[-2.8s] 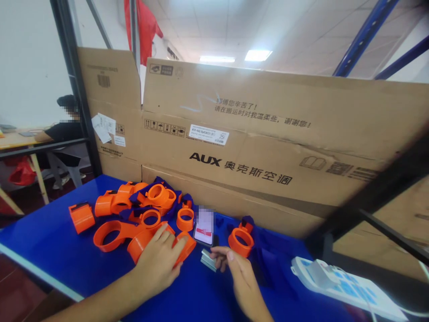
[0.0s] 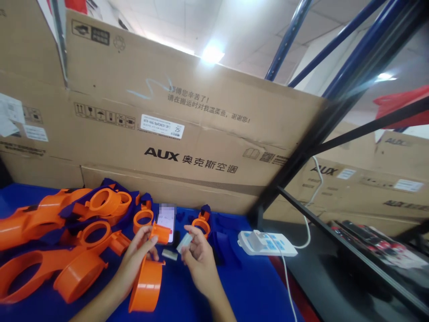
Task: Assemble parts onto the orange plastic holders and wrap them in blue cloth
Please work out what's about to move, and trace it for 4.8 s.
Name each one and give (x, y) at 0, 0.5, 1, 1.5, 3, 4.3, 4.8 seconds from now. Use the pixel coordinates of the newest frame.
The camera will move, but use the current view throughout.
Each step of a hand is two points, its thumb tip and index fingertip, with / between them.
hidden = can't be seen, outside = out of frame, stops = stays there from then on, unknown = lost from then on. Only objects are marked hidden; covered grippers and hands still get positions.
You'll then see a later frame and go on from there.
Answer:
orange plastic tape holder: (148, 271) (148, 275) (149, 278) (145, 280) (145, 279) (152, 279) (156, 281)
small metal blade: (184, 241) (187, 238) (186, 239) (176, 236) (181, 238) (173, 234) (170, 234)
left hand: (157, 234)/(156, 229) (159, 236)/(158, 228) (160, 239)/(162, 233) (157, 238)/(164, 234) (159, 237)/(161, 232) (160, 239)/(163, 236) (164, 243)/(166, 237)
right hand: (181, 243)/(184, 230) (185, 237)/(187, 235) (183, 238)/(187, 240) (178, 244)/(174, 238) (183, 242)/(184, 247) (185, 240)/(180, 235) (184, 243)/(179, 233)

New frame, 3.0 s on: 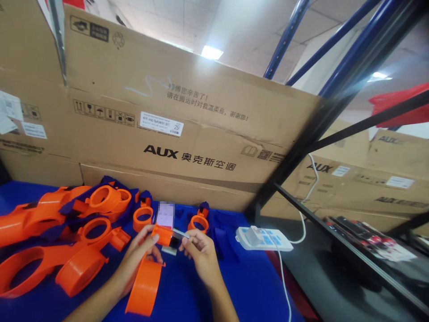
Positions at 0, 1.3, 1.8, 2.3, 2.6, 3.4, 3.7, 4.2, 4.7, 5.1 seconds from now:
orange plastic tape holder: (146, 272) (153, 272) (156, 274) (144, 262) (138, 256) (148, 266) (149, 268) (153, 272) (155, 277) (149, 273)
small metal blade: (181, 233) (173, 229) (170, 229) (157, 220) (151, 215) (159, 221) (161, 223) hidden hidden hidden
black blade guard: (176, 241) (176, 241) (176, 241) (176, 241) (176, 241) (186, 246) (186, 245) (171, 235) (169, 237) (159, 232)
right hand: (183, 237)/(184, 241) (185, 235)/(180, 231) (183, 237)/(178, 228) (221, 227)/(218, 222) (181, 244)/(177, 227) (185, 241)/(182, 240) (185, 240)/(183, 238) (178, 240)/(176, 229) (174, 245)/(171, 230) (173, 247)/(169, 235)

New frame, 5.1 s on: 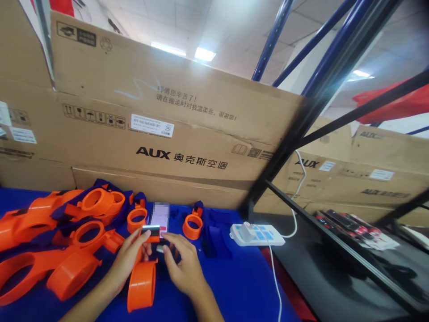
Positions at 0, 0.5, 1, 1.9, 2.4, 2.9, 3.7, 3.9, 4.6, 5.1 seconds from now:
small blue plastic cap: hidden hidden hidden hidden (166, 227) (164, 227) (164, 227) (161, 229) (160, 234) (160, 235)
right hand: (166, 246)/(162, 234) (170, 235)/(172, 221) (175, 223)/(173, 210) (179, 221)/(176, 216) (171, 221)/(169, 219) (166, 227)/(163, 219) (162, 232)/(163, 221) (161, 234)/(162, 220) (162, 243)/(157, 227) (160, 243)/(156, 224)

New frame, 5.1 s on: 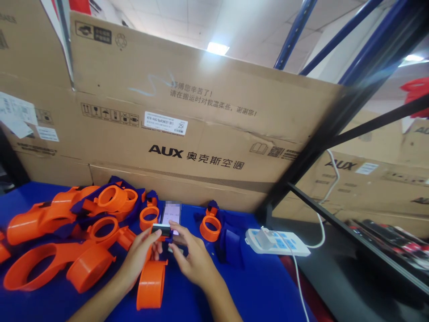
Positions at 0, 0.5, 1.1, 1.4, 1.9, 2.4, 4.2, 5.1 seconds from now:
orange plastic tape holder: (152, 273) (153, 272) (153, 274) (150, 275) (144, 292) (157, 281) (154, 274) (157, 279)
small blue plastic cap: (172, 237) (172, 236) (171, 237) (168, 239) (165, 259) (172, 247) (151, 231) (157, 238)
curved dark blue cover: hidden hidden hidden hidden hidden hidden (233, 236) (211, 233)
left hand: (161, 229)/(161, 239) (162, 234)/(162, 239) (163, 236)/(162, 239) (162, 235)/(164, 242) (165, 234)/(177, 250) (168, 242)/(173, 229) (154, 229)/(172, 234) (160, 234)/(177, 249)
right hand: (173, 246)/(169, 225) (173, 247)/(168, 224) (172, 247)/(167, 226) (171, 251)/(167, 227) (170, 248)/(171, 222) (175, 240)/(182, 227) (230, 236)/(239, 229) (209, 232)/(216, 212)

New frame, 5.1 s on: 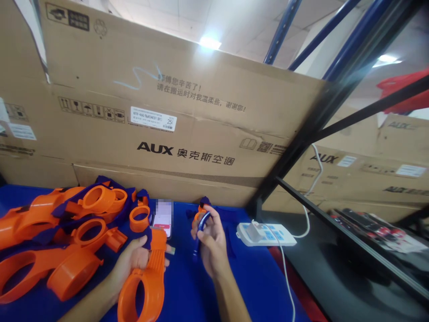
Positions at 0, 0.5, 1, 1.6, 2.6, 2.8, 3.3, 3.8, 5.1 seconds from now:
orange plastic tape holder: (147, 279) (146, 276) (151, 266) (155, 256) (158, 251) (147, 240) (141, 240) (162, 245) (132, 294)
small blue plastic cap: (147, 237) (139, 234) (141, 232) (144, 230) (141, 238) hidden hidden hidden hidden
curved dark blue cover: (202, 229) (181, 235) (174, 239) (176, 229) (168, 239) (160, 245) (157, 247) (170, 238) (143, 305)
left hand: (150, 233)/(168, 247) (146, 228)/(165, 229) unknown
right hand: (199, 228)/(206, 208) (192, 228)/(194, 225) (175, 247)/(175, 232) (180, 237)/(179, 218) (167, 253)/(169, 228) (162, 259)/(163, 233) (158, 261)/(157, 236) (169, 248)/(170, 226) (209, 217)/(206, 216)

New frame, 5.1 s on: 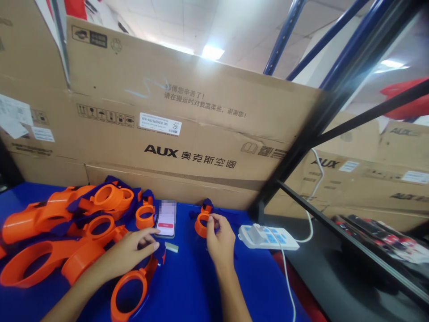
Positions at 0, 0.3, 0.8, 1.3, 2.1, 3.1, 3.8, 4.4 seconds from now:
orange plastic tape holder: (136, 286) (133, 290) (119, 235) stops
orange plastic tape holder: (88, 260) (88, 260) (94, 258) (48, 247) (175, 231) (145, 232) (155, 266) (153, 264)
small metal blade: (172, 247) (172, 247) (172, 247) (172, 247) hidden (168, 240) (188, 220) (184, 222)
curved dark blue cover: (147, 295) (140, 300) (117, 247) stops
left hand: (157, 247)/(162, 234) (135, 313)/(147, 277) (89, 264)/(95, 242) (38, 242)/(42, 235) (165, 233)/(166, 207) (147, 214)/(149, 214) (163, 229)/(166, 241) (163, 227)/(162, 244)
right hand: (209, 217)/(207, 216) (203, 218)/(200, 217) (177, 237)/(173, 238) (128, 305)/(117, 274) (180, 229)/(174, 222) (178, 243)/(175, 245) (191, 221)/(190, 224) (189, 224)/(188, 230)

